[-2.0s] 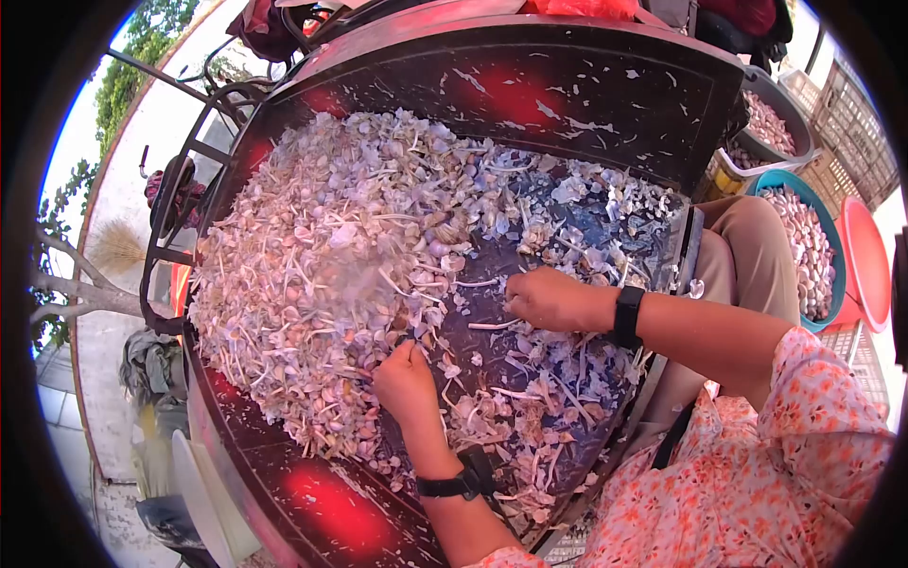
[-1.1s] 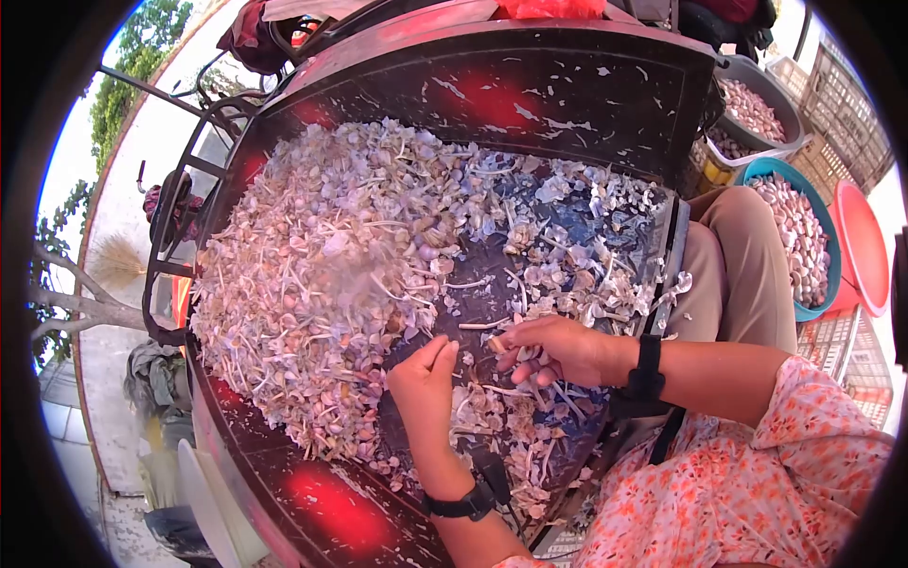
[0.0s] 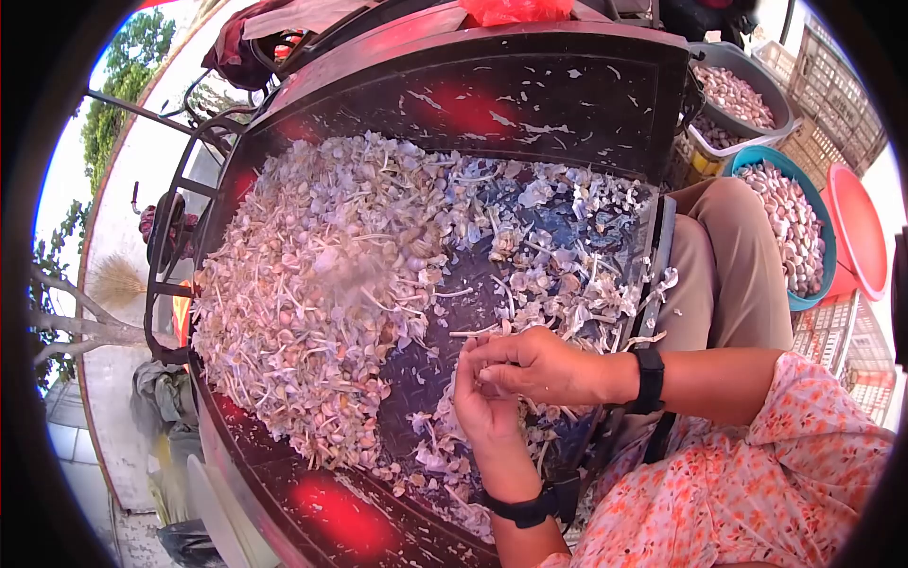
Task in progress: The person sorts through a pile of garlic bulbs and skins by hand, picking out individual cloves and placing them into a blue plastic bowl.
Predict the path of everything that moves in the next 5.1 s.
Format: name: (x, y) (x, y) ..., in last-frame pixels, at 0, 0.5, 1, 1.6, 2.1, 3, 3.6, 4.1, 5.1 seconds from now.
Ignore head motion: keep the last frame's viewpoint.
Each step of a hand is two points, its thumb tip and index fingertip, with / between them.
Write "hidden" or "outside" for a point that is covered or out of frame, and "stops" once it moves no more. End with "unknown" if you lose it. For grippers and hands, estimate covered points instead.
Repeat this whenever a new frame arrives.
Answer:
small garlic cloves: (491, 386) (469, 417) (503, 401) hidden hidden hidden hidden hidden hidden
clump of dry garlic skins: (487, 419) (487, 419) (487, 419) (487, 419) (487, 419) (610, 301) (597, 279) stops
left hand: (463, 354)/(473, 339) (445, 390)/(442, 375) (466, 382)/(475, 363) outside/(522, 558) (581, 555)/(561, 545) (626, 369)/(594, 313) (426, 356)/(397, 344) (440, 342)/(429, 322) (506, 332)/(512, 302)
right hand: (491, 372)/(473, 365) (516, 326)/(514, 325) (494, 395)/(485, 380) unknown

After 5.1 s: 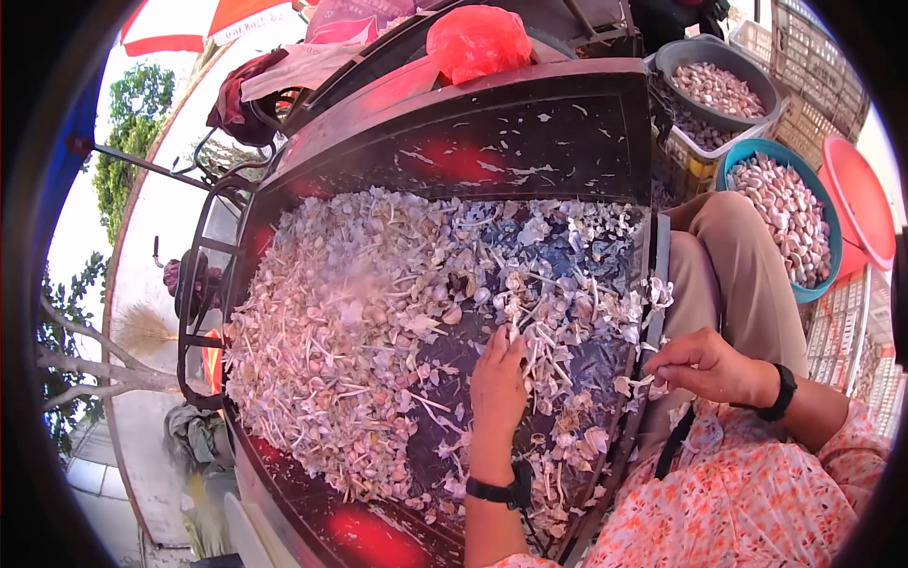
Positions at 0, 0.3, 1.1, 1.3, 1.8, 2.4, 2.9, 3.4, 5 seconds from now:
handful of garlic cloves: hidden hidden hidden (515, 341) (566, 371) (602, 353) (603, 351) (581, 391) (582, 406)
left hand: (515, 366)/(518, 338) (453, 342)/(450, 328) (520, 348)/(509, 331) (527, 350)/(510, 323) (568, 380)/(546, 359) (533, 340)/(517, 324) (496, 292)/(493, 291) (551, 376)/(539, 359) (477, 408)/(474, 397)
right hand: (664, 375)/(650, 369) (663, 374)/(647, 367) (527, 324)/(517, 311) (521, 336)/(507, 328) (573, 385)/(543, 360) (600, 319)/(582, 341) (589, 326)/(580, 336) (563, 373)/(558, 389) (564, 377)/(558, 399)

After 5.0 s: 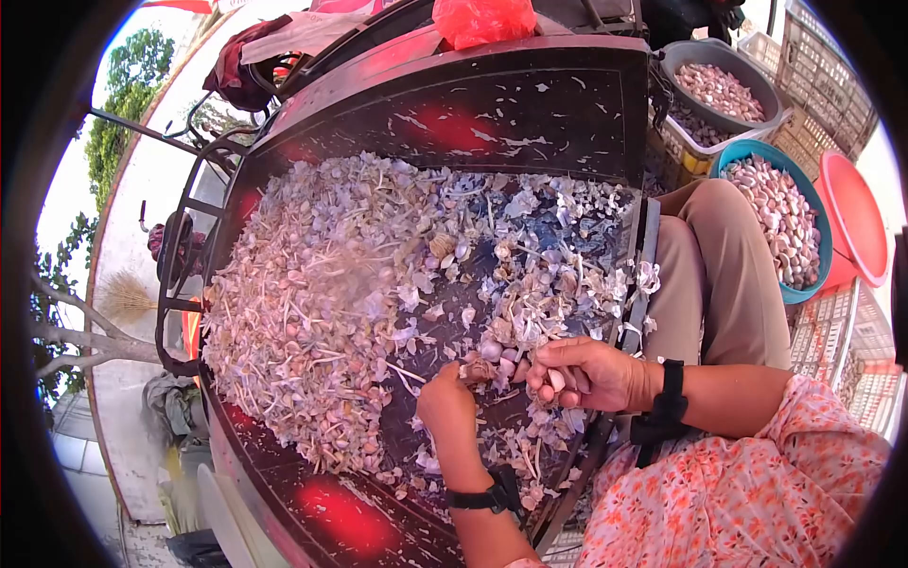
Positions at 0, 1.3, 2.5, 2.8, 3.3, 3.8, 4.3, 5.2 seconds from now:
handful of garlic cloves: (562, 379) hidden (607, 377) (602, 378) (570, 398) (588, 379) (590, 366) (552, 386)

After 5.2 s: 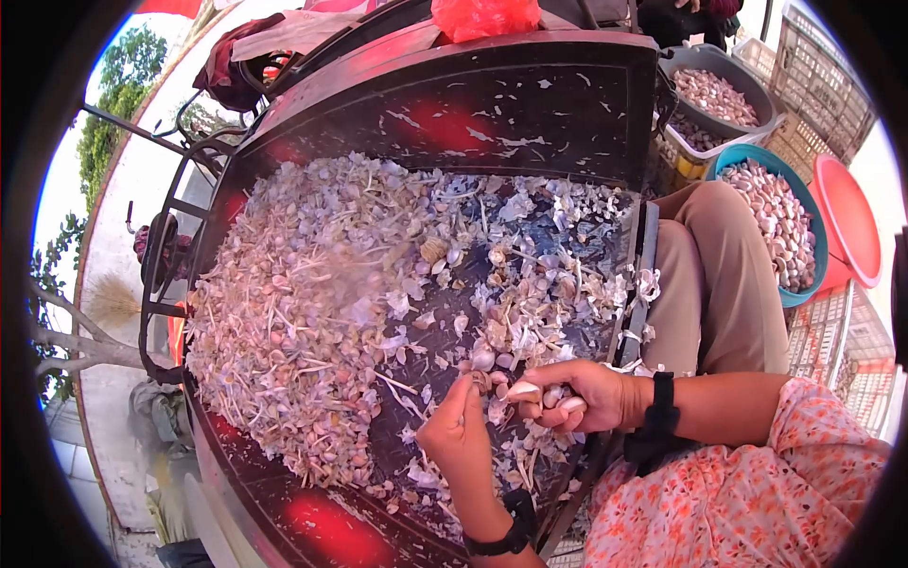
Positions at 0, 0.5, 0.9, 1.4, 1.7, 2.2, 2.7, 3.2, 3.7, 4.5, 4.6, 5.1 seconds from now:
handful of garlic cloves: (553, 398) (587, 382) (570, 395) (556, 371) (553, 371) (548, 372) (543, 372) (556, 381) (560, 385) (563, 379) (563, 380) (530, 368)
garlic bulb: (481, 359) (478, 369) (475, 378) (511, 386) (522, 396) (514, 412) (492, 397) (522, 404) (527, 400) (532, 399) (531, 398) (504, 414)
left hand: (475, 396)/(466, 379) (473, 369)/(469, 354) (480, 384)/(464, 360) (515, 397)/(497, 375) (535, 404)/(526, 377) (517, 416)/(517, 385) (494, 406)/(481, 381) (520, 409)/(506, 386) (525, 405)/(515, 391) (534, 407)/(522, 386) (535, 407)/(520, 387) (512, 410)/(502, 398)
right hand: (529, 369)/(513, 398) (559, 358)/(547, 366) (537, 373)/(528, 371) (525, 385)/(514, 382) (537, 390)/(531, 394) (536, 374)/(530, 383) (510, 381)/(498, 371) (524, 398)/(513, 393) (533, 397)/(517, 390) (542, 395)/(526, 385) (542, 397)/(526, 387) (516, 382)/(505, 376)

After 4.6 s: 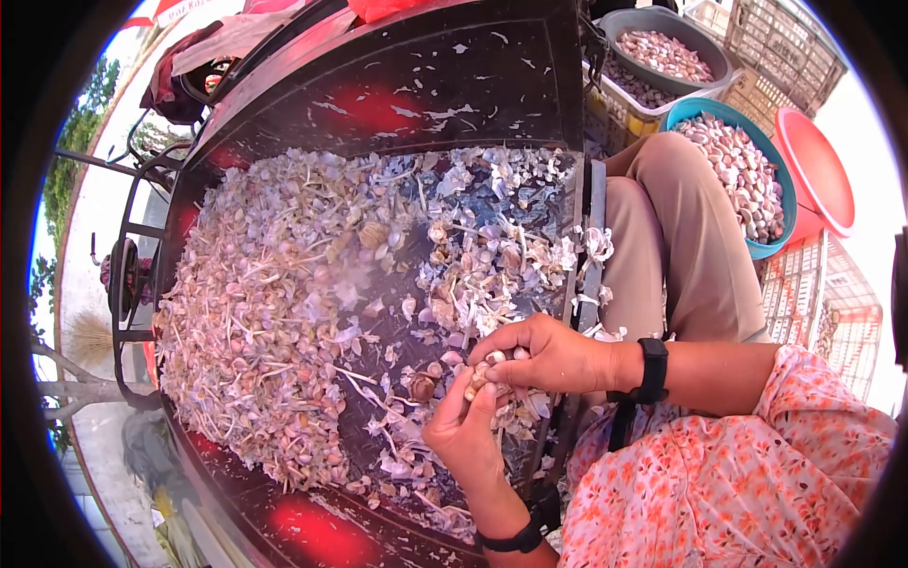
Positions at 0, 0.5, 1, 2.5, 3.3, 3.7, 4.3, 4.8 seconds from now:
handful of garlic cloves: (511, 354) (477, 345) (475, 352) (508, 373) (524, 367) (692, 199) hidden hidden
garlic bulb: (481, 376) (457, 395) (455, 383) (461, 380) (492, 365) hidden hidden hidden
left hand: (486, 385)/(469, 366) (464, 391)/(453, 379) (458, 377)/(446, 361) (466, 396)/(439, 363) (488, 388)/(479, 371) (435, 401)/(425, 387) (427, 327)/(427, 316) (420, 356)/(419, 351)
right hand: (490, 374)/(474, 365) (463, 361)/(453, 355) (459, 366)/(451, 362) (465, 336)/(462, 372) (493, 336)/(469, 354) (690, 170)/(670, 171) (637, 241)/(616, 239) (507, 349)/(489, 344)

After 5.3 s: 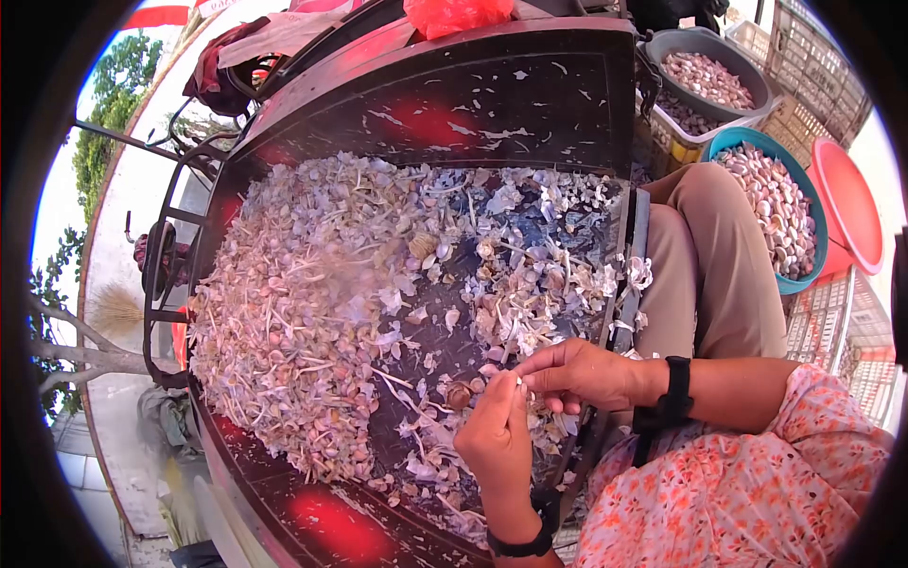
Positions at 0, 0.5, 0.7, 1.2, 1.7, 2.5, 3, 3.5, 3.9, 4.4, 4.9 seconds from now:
handful of garlic cloves: (522, 385) (531, 416) (532, 438) hidden hidden (545, 385) (572, 370) (559, 385) (677, 280) hidden hidden
left hand: (516, 389)/(505, 374) (529, 421)/(521, 404) (513, 444)/(503, 426) (478, 388)/(474, 374) (484, 373)/(480, 368) (521, 406)/(514, 383) (562, 387)/(560, 370) (548, 395)/(543, 373) (476, 409)/(464, 393) (488, 388)/(482, 371) (462, 399)/(455, 383)
right hand: (528, 380)/(509, 381) (537, 422)/(519, 409) (543, 449)/(522, 438) outside (667, 561)/(632, 561) (537, 355)/(511, 378) (554, 347)/(525, 357) (570, 369)/(545, 376) (682, 263)/(671, 275) (728, 236)/(710, 235) (548, 400)/(536, 401)

